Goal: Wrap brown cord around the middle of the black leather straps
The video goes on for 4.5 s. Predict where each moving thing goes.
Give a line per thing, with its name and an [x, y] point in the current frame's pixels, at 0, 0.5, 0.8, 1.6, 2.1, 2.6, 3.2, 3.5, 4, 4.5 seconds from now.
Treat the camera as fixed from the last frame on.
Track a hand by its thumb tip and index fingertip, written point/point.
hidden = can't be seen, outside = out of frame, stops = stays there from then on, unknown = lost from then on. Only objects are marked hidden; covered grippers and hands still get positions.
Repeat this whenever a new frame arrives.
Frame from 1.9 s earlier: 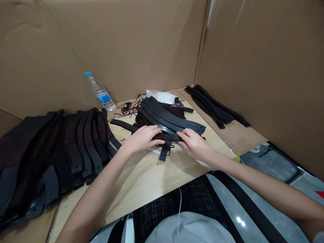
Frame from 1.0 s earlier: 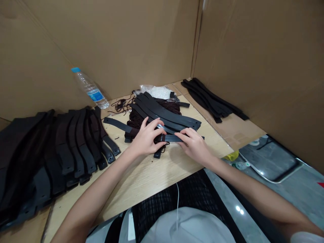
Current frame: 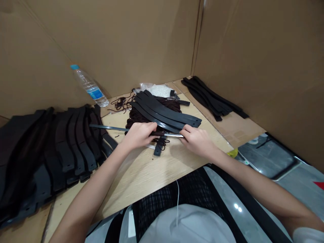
black strap with brown cord wrapping: [147, 133] [149, 134] [152, 137] [155, 140] [155, 140] [153, 144] [151, 146] [154, 142] [155, 134] [153, 134]
left hand: [157, 135]/[153, 134] [163, 138]/[162, 133] [164, 141]/[161, 137] [166, 145]/[167, 139] [166, 145]/[167, 141] [166, 154]/[170, 148] [163, 158]/[168, 151] [167, 146]/[170, 142] [171, 138]/[171, 136] [172, 137]/[171, 136]
right hand: [182, 136]/[181, 137] [176, 140]/[178, 137] [177, 142]/[180, 139] [178, 148]/[181, 145] [167, 134]/[164, 135] [168, 132]/[163, 133] [168, 131]/[164, 133] [169, 132]/[164, 135] [182, 134]/[180, 133] [179, 146]/[177, 147]

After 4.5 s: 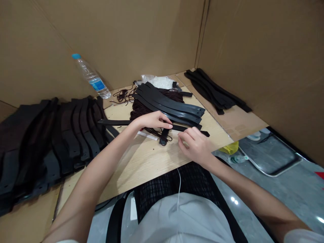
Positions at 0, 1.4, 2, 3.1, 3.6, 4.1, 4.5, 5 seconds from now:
black strap with brown cord wrapping: [154, 125] [149, 157] [144, 157] [137, 150] [137, 150] [136, 149] [135, 149] [132, 148]
small stack of bare black straps: [168, 103] [164, 98] [165, 96] [169, 101] stops
left hand: [172, 128]/[172, 128] [174, 146]/[170, 141] [167, 152]/[165, 146] [156, 154]/[157, 150] [155, 154]/[156, 150] [153, 152]/[155, 145] [152, 153]/[154, 146] [149, 152]/[152, 144]
right hand: [180, 137]/[178, 138] [166, 122]/[161, 122] [168, 118]/[161, 119] [164, 145]/[168, 127] [175, 136]/[168, 129] [174, 138]/[168, 130] [177, 128]/[168, 129] [180, 119]/[166, 121]

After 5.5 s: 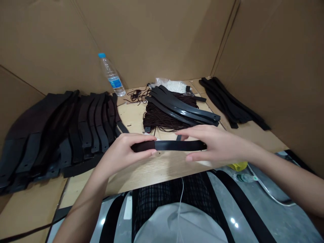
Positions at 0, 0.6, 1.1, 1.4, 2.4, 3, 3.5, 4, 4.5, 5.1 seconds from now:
black strap with brown cord wrapping: [139, 146] [134, 147] [142, 146] [142, 146] [145, 144] [146, 144] [146, 147] [144, 141] [145, 143] [129, 142]
bundle of brown cord: [167, 117] [167, 117] [167, 117] [167, 117] [167, 117] [167, 117] [173, 123] [172, 114] stops
small stack of bare black straps: [181, 107] [181, 107] [181, 107] [181, 107] [181, 107] [181, 107] [187, 110] [185, 103] stops
left hand: [155, 151]/[157, 140] [151, 145]/[152, 144] [154, 153]/[151, 143] [156, 150]/[151, 141] [158, 147]/[151, 140] [160, 143]/[155, 145] [160, 146]/[156, 149] [161, 138]/[156, 144] [161, 141]/[156, 149] [142, 140]/[140, 146]
right hand: [185, 155]/[176, 139] [182, 140]/[181, 142] [177, 146]/[180, 142] [178, 145]/[182, 142] [179, 145]/[179, 139] [178, 143]/[179, 142] [167, 133]/[151, 132] [165, 121]/[155, 118] [167, 115]/[157, 112] [168, 115]/[157, 113]

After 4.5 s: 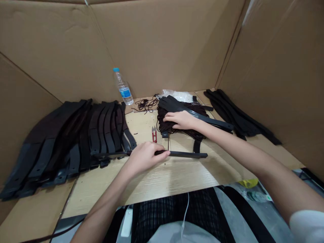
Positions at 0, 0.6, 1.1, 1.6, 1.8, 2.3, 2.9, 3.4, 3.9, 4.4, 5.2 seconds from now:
black strap with brown cord wrapping: [151, 153] [136, 152] [130, 135] [132, 151] [137, 157] [116, 152] [97, 90] [115, 77] [132, 28] [128, 23] [130, 28]
left hand: [168, 152]/[162, 159] [149, 149]/[146, 156] [143, 131]/[139, 139] [147, 148]/[149, 145] [150, 158]/[152, 152] [137, 145]/[138, 149] [111, 84]/[110, 104] [130, 69]/[123, 94] [150, 15]/[139, 54] outside/[142, 30] [148, 19]/[143, 37]
right hand: [173, 125]/[164, 122] [173, 125]/[164, 122] [173, 130]/[163, 125] [190, 129]/[184, 123] [188, 170]/[181, 151] [177, 142]/[191, 136] [205, 135]/[200, 121] [200, 134]/[198, 135] outside outside [157, 12]/[174, 25]

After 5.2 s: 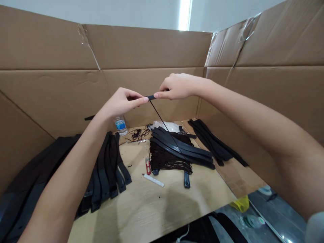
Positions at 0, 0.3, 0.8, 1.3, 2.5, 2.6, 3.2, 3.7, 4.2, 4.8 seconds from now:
black strap with brown cord wrapping: [137, 102] [134, 95] [139, 87] [139, 84] [123, 106] [119, 106] [112, 109] [110, 112] [115, 109] [118, 110]
bundle of brown cord: [170, 157] [170, 157] [170, 157] [170, 156] [162, 160] stops
small stack of bare black straps: [180, 146] [180, 146] [180, 145] [179, 145] [174, 150] stops
left hand: [149, 101]/[145, 105] [146, 94]/[141, 100] [150, 86]/[146, 90] [149, 83]/[146, 87] [137, 104]/[135, 94] [133, 104]/[133, 97] [123, 104]/[128, 105] [125, 102]/[122, 115] [130, 108]/[132, 112] [132, 113]/[131, 106]
right hand: [153, 96]/[163, 97] [165, 118]/[168, 113] [182, 158]/[184, 160] [180, 163]/[182, 160] [148, 99]/[152, 93] [144, 98]/[149, 93] [137, 98]/[141, 93] [137, 99]/[141, 93] [145, 96]/[147, 96] [144, 111]/[147, 106]

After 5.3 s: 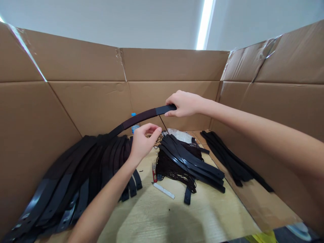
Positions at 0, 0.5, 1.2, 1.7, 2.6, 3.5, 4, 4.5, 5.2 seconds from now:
black strap with brown cord wrapping: [140, 117] [146, 114] [148, 124] [143, 126] [153, 123] [147, 126] [151, 126] [158, 126] [155, 130]
left hand: [162, 128]/[160, 131] [164, 116]/[164, 119] [157, 122]/[159, 132] [158, 130]/[155, 136] [168, 132]/[163, 141] [167, 130]/[166, 135] [169, 135]/[169, 138] [171, 130]/[169, 140] [172, 132]/[172, 137]
right hand: [166, 115]/[169, 112] [172, 116]/[174, 114] [174, 130]/[169, 126] [168, 135]/[170, 142] [177, 139]/[177, 139] [178, 141]/[179, 144] [177, 141]/[181, 147] [182, 139]/[182, 140] [181, 142]/[181, 142]

